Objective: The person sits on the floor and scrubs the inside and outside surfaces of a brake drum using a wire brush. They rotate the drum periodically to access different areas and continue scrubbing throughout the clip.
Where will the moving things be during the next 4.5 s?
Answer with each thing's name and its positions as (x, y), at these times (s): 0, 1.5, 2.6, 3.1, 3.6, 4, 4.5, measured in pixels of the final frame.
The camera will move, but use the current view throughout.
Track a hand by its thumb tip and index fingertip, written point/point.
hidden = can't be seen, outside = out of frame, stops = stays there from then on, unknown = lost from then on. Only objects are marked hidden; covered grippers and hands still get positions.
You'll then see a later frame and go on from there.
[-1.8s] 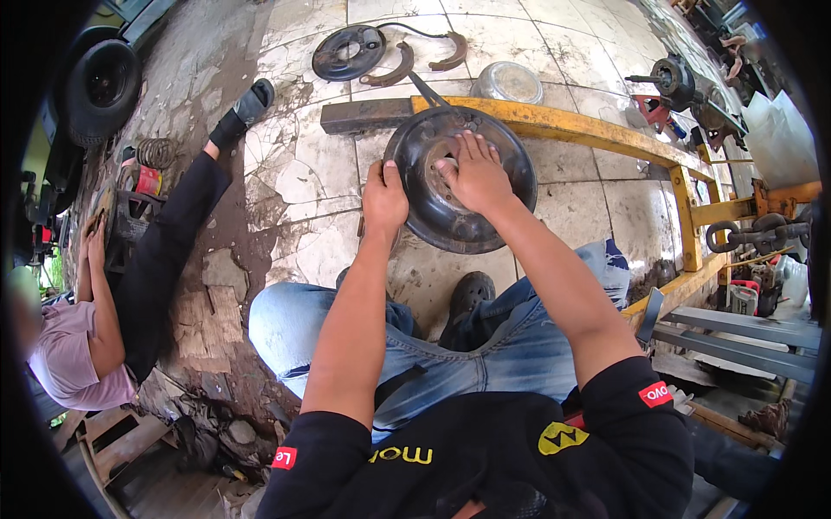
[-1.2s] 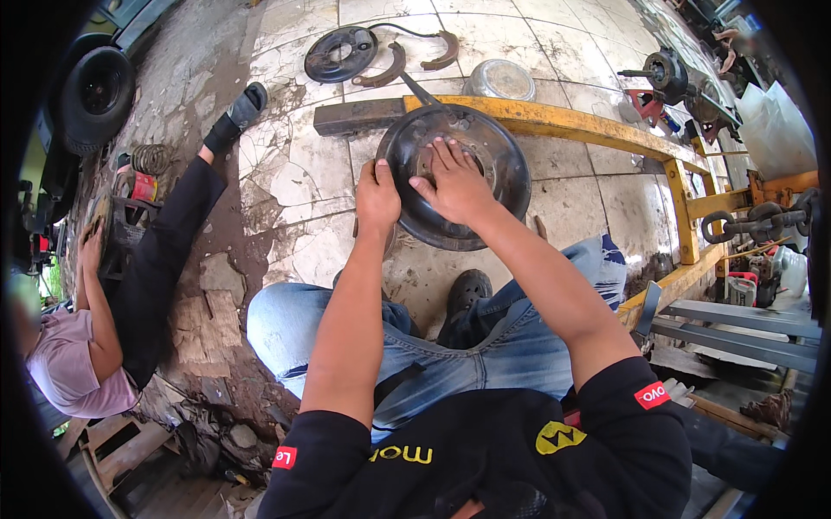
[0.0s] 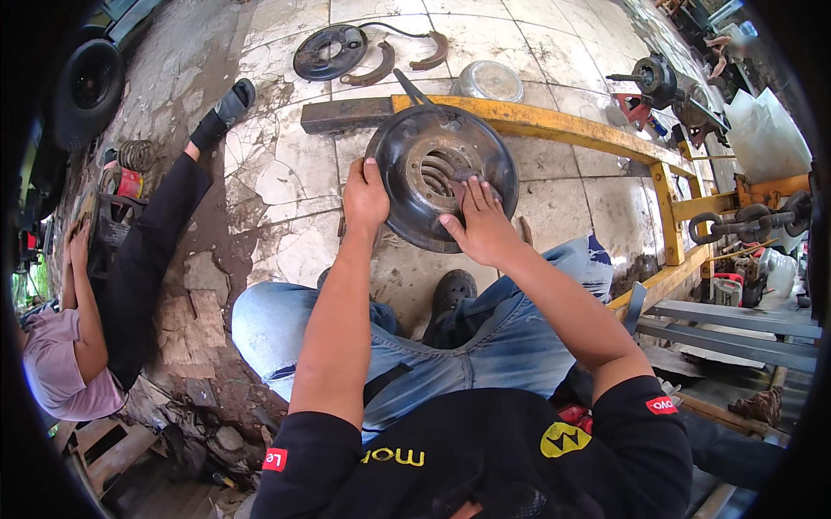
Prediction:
dark piece of sandpaper: (465, 178) (405, 153) hidden hidden hidden hidden hidden
right hand: (444, 210)/(466, 178) (400, 176)/(418, 146) (412, 166)/(429, 139) (417, 166)/(435, 141) (420, 163)/(447, 137) stops

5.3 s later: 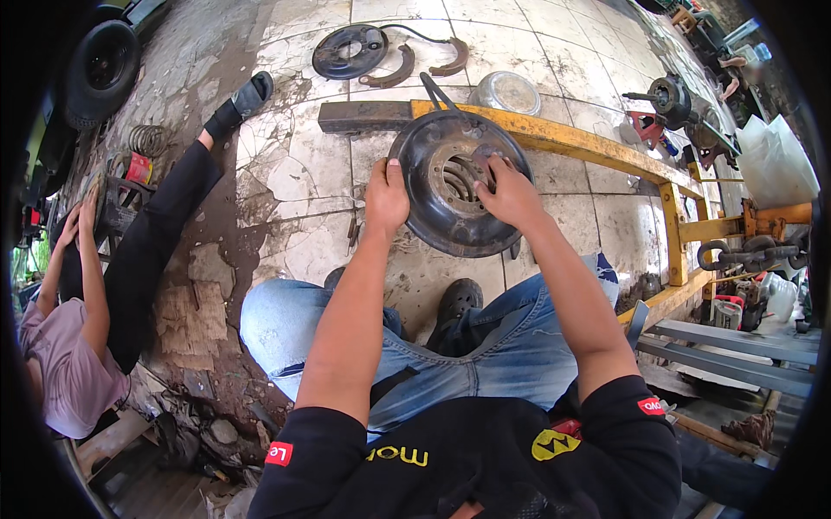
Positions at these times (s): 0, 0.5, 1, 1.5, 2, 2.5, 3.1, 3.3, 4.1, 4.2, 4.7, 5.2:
dark piece of sandpaper: (484, 169) (483, 151) (484, 146) (486, 142) (536, 176) (537, 177) (533, 180) (533, 176) (456, 205) (488, 170) hidden hidden
right hand: (482, 181)/(490, 162) (464, 169)/(478, 145) (458, 177)/(459, 145) (498, 164)/(490, 139) (529, 184)/(529, 173) (530, 189)/(530, 176) (525, 190)/(527, 180) (527, 187)/(526, 178) (482, 212)/(460, 202) (512, 190)/(496, 177) (502, 237)/(504, 235) (511, 238)/(516, 241)

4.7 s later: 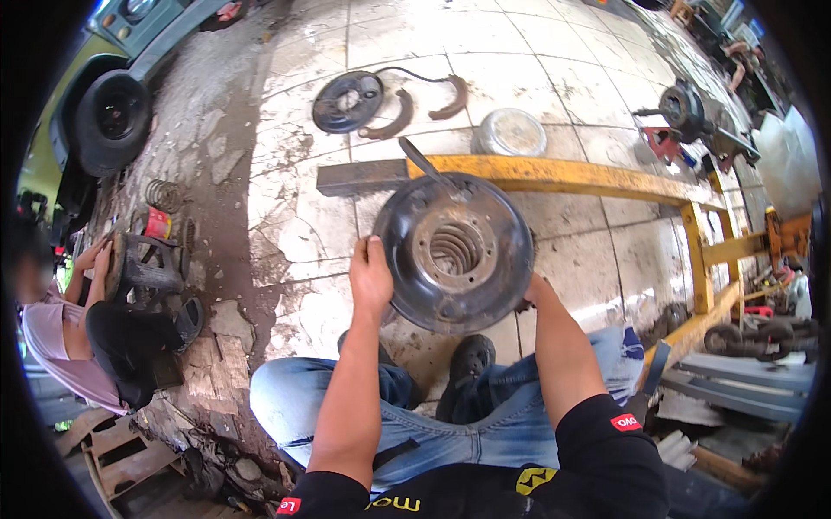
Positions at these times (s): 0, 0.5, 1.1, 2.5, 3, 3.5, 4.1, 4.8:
wire brush: hidden hidden (458, 246) (493, 231) (534, 203) (483, 207) (546, 186) (536, 184)
right hand: (510, 282)/(513, 278) (522, 278)/(527, 280) (486, 268)/(484, 237) (525, 281)/(508, 251) (551, 251)/(544, 218) (519, 258)/(508, 229) (557, 225)/(548, 199) (547, 230)/(542, 202)

